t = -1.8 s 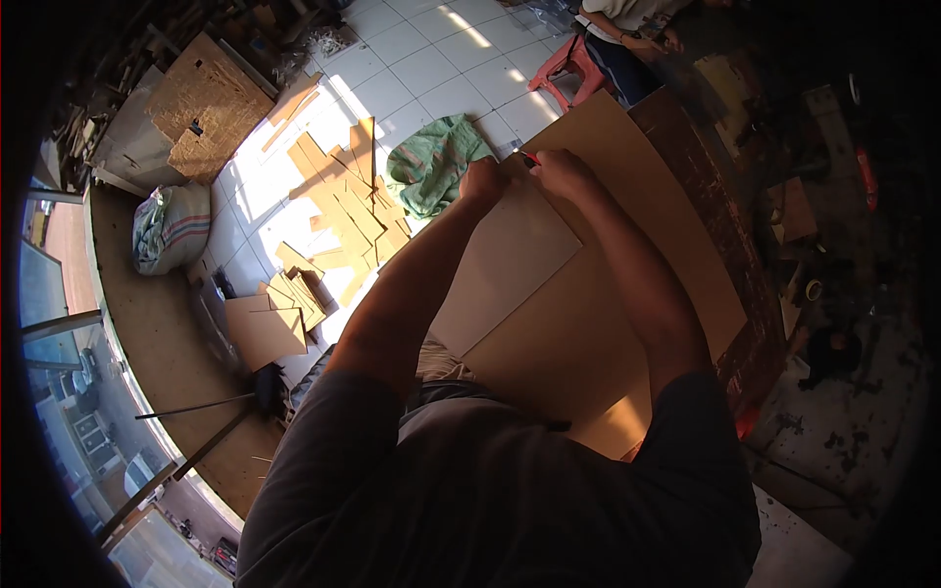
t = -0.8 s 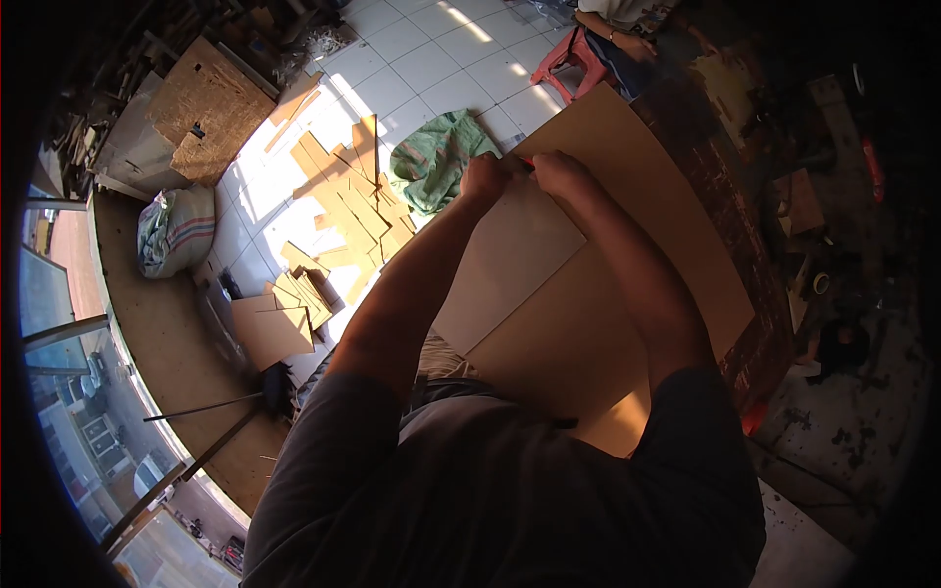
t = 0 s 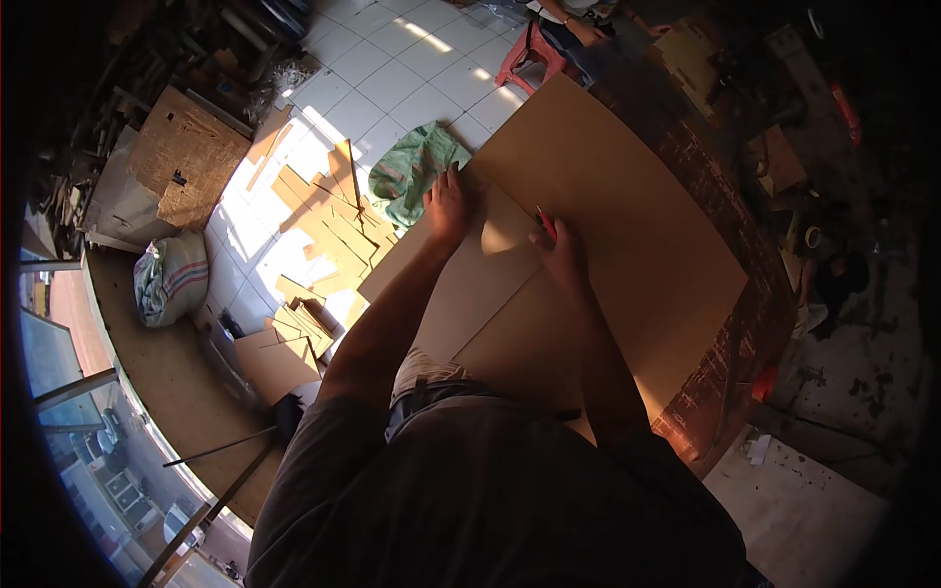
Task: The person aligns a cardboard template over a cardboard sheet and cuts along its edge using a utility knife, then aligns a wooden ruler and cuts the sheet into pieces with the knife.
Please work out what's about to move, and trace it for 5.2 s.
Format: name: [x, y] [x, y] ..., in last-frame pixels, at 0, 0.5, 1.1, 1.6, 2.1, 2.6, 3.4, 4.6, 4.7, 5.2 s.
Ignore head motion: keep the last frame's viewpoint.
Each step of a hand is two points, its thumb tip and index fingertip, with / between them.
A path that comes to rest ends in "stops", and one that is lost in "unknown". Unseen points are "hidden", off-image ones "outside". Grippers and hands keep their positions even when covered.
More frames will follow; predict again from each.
red utility knife: [547, 225] [534, 296] [559, 310] [539, 326] [676, 363] [721, 415] [727, 419] [718, 422] [718, 424] [711, 435]
small grey cardboard template: [463, 279] [434, 294] [453, 291] [453, 310] [621, 328] [751, 365] [747, 365] [733, 369] stops
large brown cardboard sheet: [595, 243] [595, 243] [595, 243] [595, 243] [595, 243] [578, 260] [571, 291] [563, 286] [564, 283] [569, 278]
left hand: [485, 194]/[457, 170] [487, 254]/[465, 218] [363, 291]/[329, 286] [365, 311]/[369, 309] [415, 350]/[405, 339] [538, 410]/[524, 402] [535, 419]/[530, 416] [466, 394]/[459, 383] [462, 388]/[456, 378] [468, 378]/[465, 369]
right hand: [531, 237]/[552, 226] [517, 304]/[531, 293] [549, 314]/[551, 312] [528, 338]/[538, 324] [663, 369]/[662, 371] [726, 404]/[726, 405] [722, 417]/[734, 414] [705, 427]/[727, 420] [705, 430]/[726, 423] [705, 437]/[722, 435]

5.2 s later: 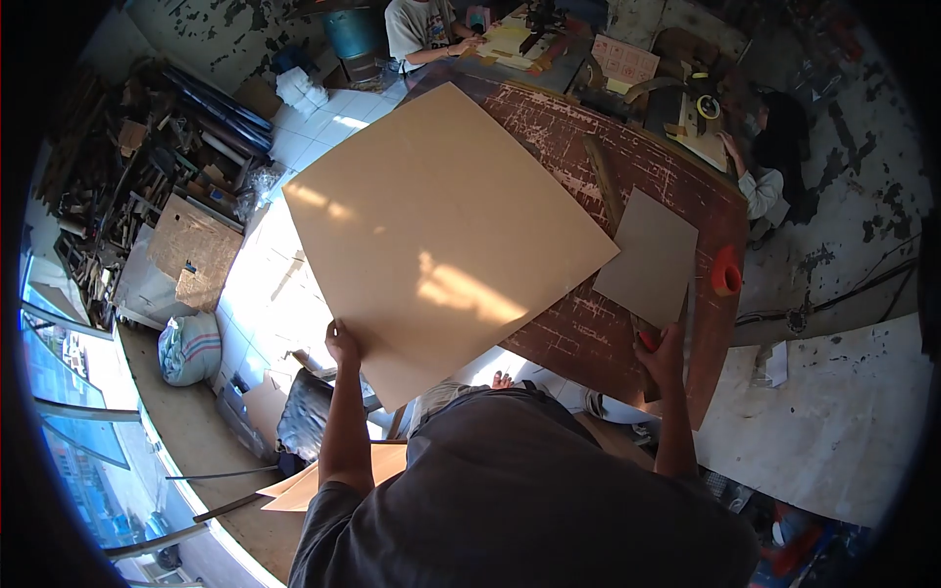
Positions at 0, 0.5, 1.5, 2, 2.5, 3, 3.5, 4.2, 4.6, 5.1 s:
red utility knife: [647, 340] [658, 337] [649, 370] [645, 370] [605, 372] [535, 332] [510, 325] [528, 323] [538, 336] [529, 343]
long wooden ruler: [610, 203] [610, 203] [637, 345] [628, 307] [563, 265] [466, 254] [456, 251] [457, 244] [460, 246] [452, 239]
left hand: [339, 318]/[343, 317] [362, 313]/[358, 314] [350, 309]/[349, 307] [352, 311]/[347, 306] [352, 316]/[342, 316] outside/[250, 560] outside outside [475, 253]/[465, 228] [434, 216]/[405, 199]
right hand: [639, 346]/[665, 335] [634, 342]/[663, 314] [621, 372]/[633, 349] [626, 369]/[619, 377] [577, 373]/[591, 339] [522, 342]/[529, 295] [503, 333]/[516, 291] [523, 324]/[534, 311] [531, 336]/[542, 323] [518, 346]/[535, 320]

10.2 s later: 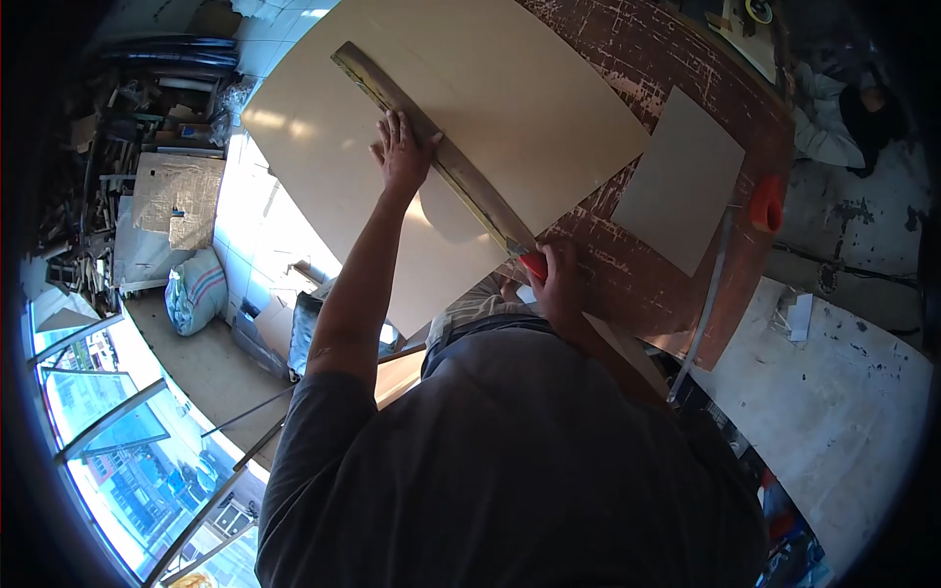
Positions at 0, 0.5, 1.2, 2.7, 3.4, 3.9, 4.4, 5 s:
red utility knife: [532, 263] [542, 252] [427, 111] [548, 257] [420, 105] [417, 107] [494, 192] [478, 152]
left hand: [442, 138]/[398, 111] [464, 192]/[409, 124] stops
right hand: [527, 270]/[543, 245] [532, 257]/[544, 238] [423, 113]/[442, 120] [540, 265]/[557, 260] [413, 108]/[436, 115] [408, 108]/[431, 119] [489, 199]/[509, 203] [472, 158]/[496, 165]

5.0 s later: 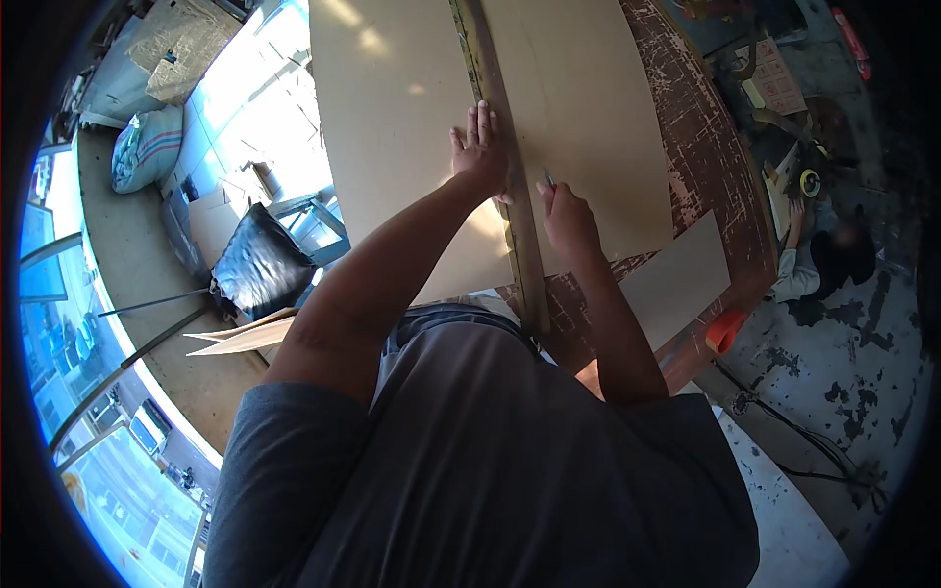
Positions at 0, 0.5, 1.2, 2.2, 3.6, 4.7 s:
red utility knife: [548, 182] [509, 96] [523, 158] hidden [577, 213] [564, 235]
large brown cardboard sheet: [491, 121] [491, 121] [491, 121] [491, 121] [506, 140] [497, 147]
long wooden ruler: [508, 159] [507, 156] [508, 163] [507, 152] [511, 116] [494, 90]
right hand: [543, 186]/[555, 201] [504, 96]/[516, 116] [518, 158]/[527, 176] [514, 303]/[555, 273] [556, 242]/[583, 222] [554, 228]/[582, 216]

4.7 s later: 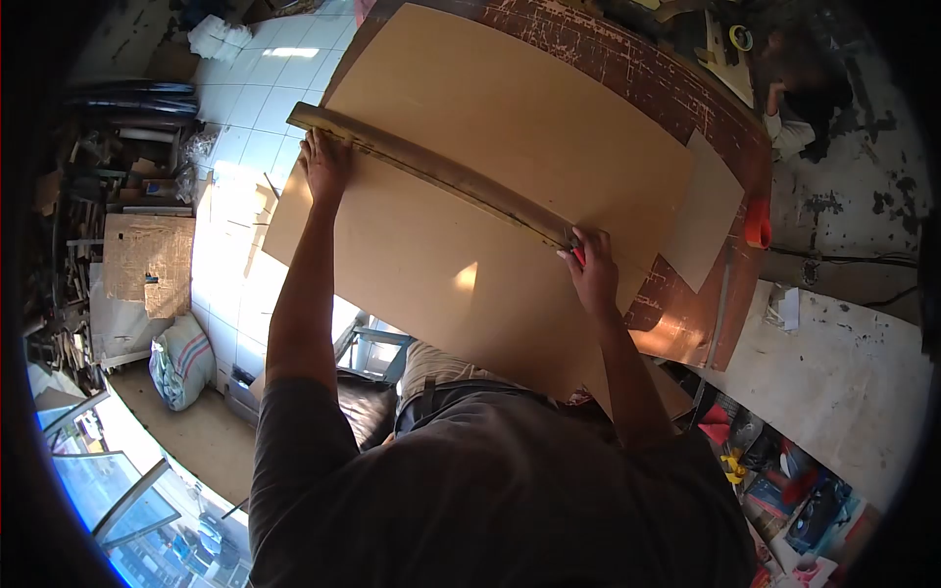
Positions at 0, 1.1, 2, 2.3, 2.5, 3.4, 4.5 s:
red utility knife: [576, 253] [572, 256] [575, 253] [575, 254] [574, 255] [573, 257] [516, 160]
left hand: [351, 138]/[314, 125] [355, 135]/[327, 119] [354, 137]/[325, 123] [353, 137]/[324, 123] [353, 137]/[326, 122] [366, 135]/[328, 122] [420, 163]/[353, 128]
right hand: [565, 252]/[580, 228] [574, 259]/[576, 231] [564, 251]/[576, 229] [562, 250]/[574, 227] [563, 251]/[575, 227] [570, 255]/[579, 229] [509, 166]/[519, 165]

